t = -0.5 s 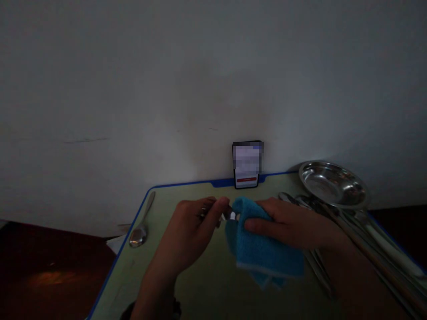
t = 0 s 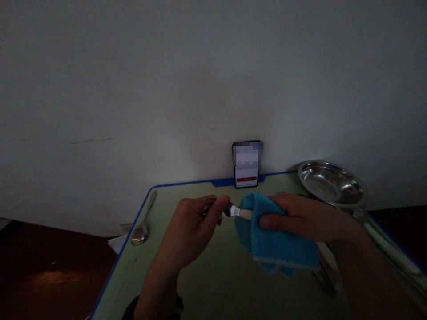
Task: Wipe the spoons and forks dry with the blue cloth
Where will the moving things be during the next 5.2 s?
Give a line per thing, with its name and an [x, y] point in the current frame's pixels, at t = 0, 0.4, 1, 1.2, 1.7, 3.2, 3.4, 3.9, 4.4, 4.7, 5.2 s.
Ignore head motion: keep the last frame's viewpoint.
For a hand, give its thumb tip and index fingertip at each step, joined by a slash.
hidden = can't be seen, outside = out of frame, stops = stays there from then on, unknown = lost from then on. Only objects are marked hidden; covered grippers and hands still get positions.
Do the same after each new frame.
fork with white handle: [238, 212] [234, 210] [218, 213] [235, 206] [251, 229] hidden hidden hidden [270, 218] [251, 221] [247, 227]
blue cloth: [274, 237] [283, 232] [261, 245] [272, 239] [296, 259] [289, 261] [289, 262] [278, 253] [269, 184] [258, 186] [256, 185]
left hand: [228, 198]/[228, 218] [221, 199]/[219, 220] [235, 208]/[230, 229] [234, 215]/[236, 199] [245, 243]/[253, 227] [245, 239]/[246, 240] [247, 242]/[248, 243] [244, 229]/[242, 228] [254, 254]/[248, 243] [263, 242]/[254, 252] [256, 248]/[246, 258]
right hand: [260, 224]/[260, 223] [273, 224]/[266, 222] [239, 229]/[243, 232] [250, 218]/[257, 226] [272, 251]/[273, 239] [257, 245]/[253, 237] [259, 249]/[255, 237] [256, 237]/[248, 229] [280, 162]/[266, 166] [274, 167]/[261, 169] [271, 172]/[258, 170]

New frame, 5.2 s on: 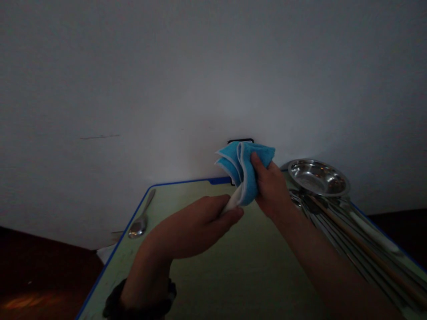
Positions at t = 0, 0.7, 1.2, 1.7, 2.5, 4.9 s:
fork with white handle: [236, 199] [235, 194] [232, 189] [216, 168] [223, 182] [204, 163]
blue cloth: [245, 168] [245, 169] [249, 162] [249, 153] [242, 171] [247, 178]
left hand: [242, 213]/[235, 227] [246, 196]/[240, 211] [238, 195]/[228, 213] [215, 185]/[207, 200] [224, 194]/[223, 203] [223, 183]/[210, 193]
right hand: [255, 154]/[247, 157] [251, 155]/[245, 157] [262, 150]/[254, 150] [269, 144]/[248, 141] [242, 176]/[236, 165] [262, 152]/[230, 159]

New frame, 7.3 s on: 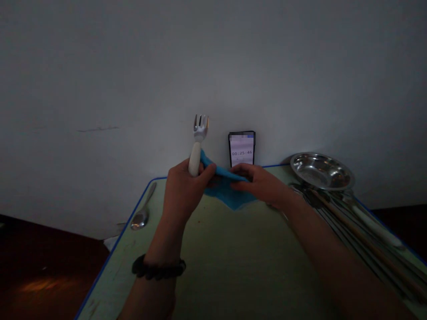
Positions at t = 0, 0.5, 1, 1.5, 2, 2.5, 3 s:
fork with white handle: [197, 147] [229, 169] [229, 174] [230, 180] [222, 160] [225, 168] [227, 176]
blue cloth: [228, 186] [255, 179] [228, 171] [229, 165] [243, 161] [247, 169] [243, 182]
left hand: [218, 166]/[206, 176] [230, 177]/[222, 200] [239, 197]/[237, 206] [239, 182]/[235, 200] [222, 167]/[222, 184] [230, 178]/[223, 197] [231, 181]/[225, 201]
right hand: [231, 185]/[227, 174] [264, 149]/[256, 154] [237, 164]/[232, 168] [242, 161]/[238, 164] [255, 149]/[244, 148] [260, 154]/[246, 156] [249, 165]/[242, 174]

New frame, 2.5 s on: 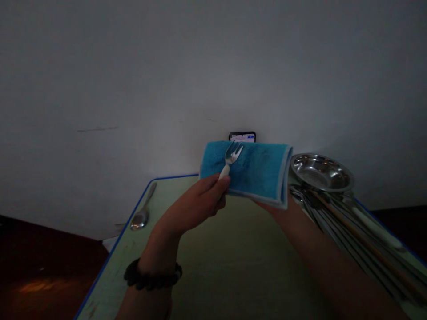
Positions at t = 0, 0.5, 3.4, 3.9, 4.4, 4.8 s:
fork with white handle: [226, 169] [228, 177] [232, 251] [228, 228] [230, 227] [240, 199]
blue cloth: [248, 170] [245, 183] [240, 219] [236, 223] [232, 227] [228, 230]
left hand: [231, 179]/[224, 197] [232, 181]/[226, 202] [230, 233]/[239, 256] [224, 230]/[233, 256] [229, 235]/[237, 244] [224, 238]/[233, 237]
right hand: [261, 154]/[247, 156] [251, 166]/[243, 174] [249, 197]/[228, 212] unknown

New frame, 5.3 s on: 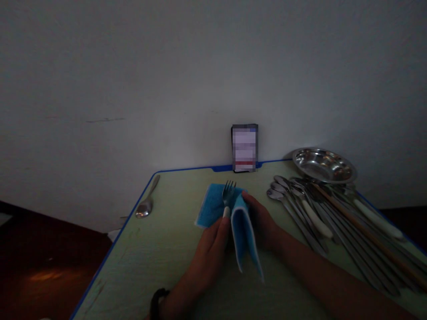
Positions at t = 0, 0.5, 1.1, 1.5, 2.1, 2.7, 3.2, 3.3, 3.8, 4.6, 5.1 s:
fork with white handle: [226, 212] [225, 211] [220, 211] [214, 208] [214, 209] [203, 206] [214, 209] [216, 210] [204, 207] [238, 187] [239, 189]
blue cloth: [234, 222] [241, 222] [235, 218] [235, 227] [232, 224] [225, 227] [234, 225] [233, 226] [226, 233] [232, 220] [232, 221]
left hand: [228, 220]/[236, 231] [226, 217]/[231, 235] [233, 229]/[231, 218] [228, 223]/[228, 219] [216, 218]/[223, 221] [223, 219]/[221, 213] [220, 219]/[227, 229] [222, 221]/[229, 225] [224, 221]/[221, 220] [232, 227]/[240, 237] [234, 230]/[242, 233]
right hand: [240, 192]/[229, 204] [249, 206]/[242, 205] [239, 192]/[228, 198] [239, 200]/[232, 183] [248, 200]/[248, 201] [233, 204]/[232, 195] [249, 197]/[245, 197] [245, 198]/[243, 199] [235, 216]/[231, 202] [236, 202]/[231, 192] [233, 203]/[230, 206]

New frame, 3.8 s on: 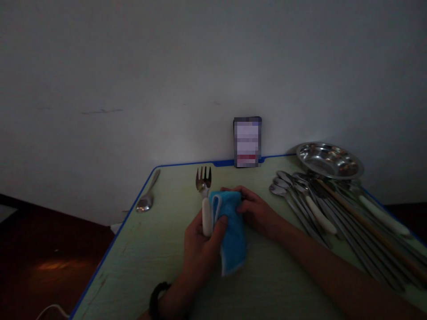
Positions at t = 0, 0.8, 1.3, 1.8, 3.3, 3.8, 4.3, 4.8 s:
fork with white handle: [206, 202] [241, 182] [242, 184] hidden [242, 218] stops
blue cloth: [228, 228] [235, 215] [234, 216] [235, 201] [239, 190] stops
left hand: [226, 217]/[223, 215] [235, 223]/[242, 232] [237, 225]/[244, 228] [235, 224]/[243, 223] [245, 232]/[244, 238] [244, 234]/[243, 241] [243, 229]/[243, 235] [243, 235]/[240, 245]
right hand: [238, 212]/[234, 197] [238, 197]/[233, 187] [236, 198]/[232, 201] [243, 184]/[239, 187] [247, 179]/[244, 178] [249, 178]/[245, 179] [242, 185]/[240, 182] [247, 181]/[241, 185]

